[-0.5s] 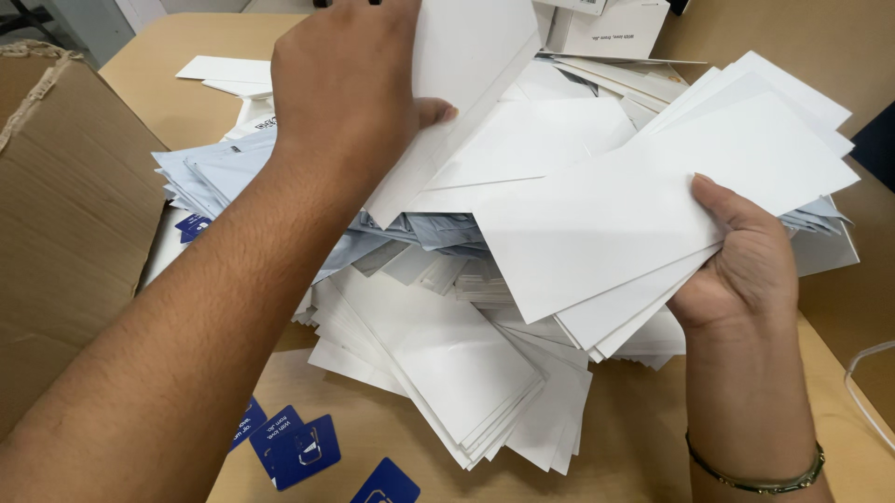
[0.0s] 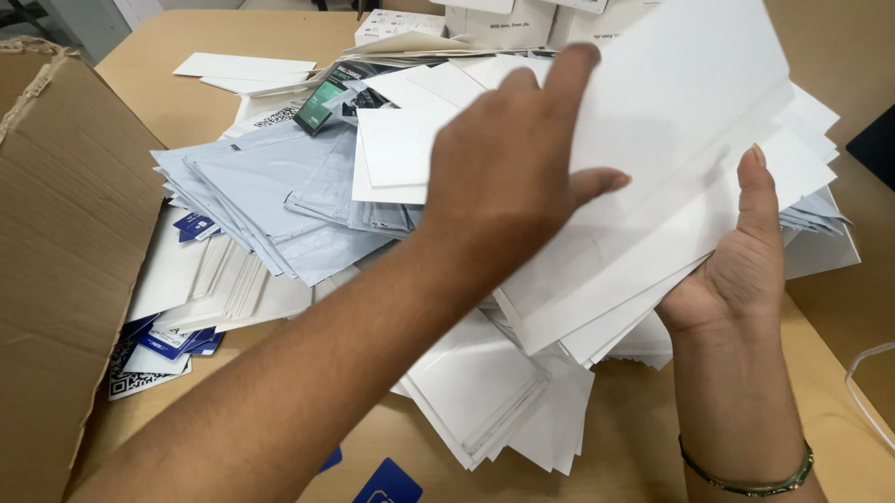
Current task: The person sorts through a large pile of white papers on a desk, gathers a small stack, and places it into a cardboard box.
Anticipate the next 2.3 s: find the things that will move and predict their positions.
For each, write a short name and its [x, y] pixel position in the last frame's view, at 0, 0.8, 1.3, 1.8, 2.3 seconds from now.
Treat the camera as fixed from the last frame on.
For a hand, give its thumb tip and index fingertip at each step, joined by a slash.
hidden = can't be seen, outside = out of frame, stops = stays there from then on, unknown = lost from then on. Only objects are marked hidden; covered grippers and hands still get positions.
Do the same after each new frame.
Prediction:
stack of white paper sheets: [678, 245] [570, 240] [491, 323] [481, 338] [473, 343]
left hand: [618, 181]/[576, 62] [427, 327]/[436, 311] [363, 335]/[369, 315] [369, 338]/[365, 309] [323, 301]/[346, 305]
right hand: [751, 162]/[693, 140] [633, 244]/[608, 229] [664, 305]/[647, 291] [590, 344]/[594, 306] [586, 355]/[580, 325]

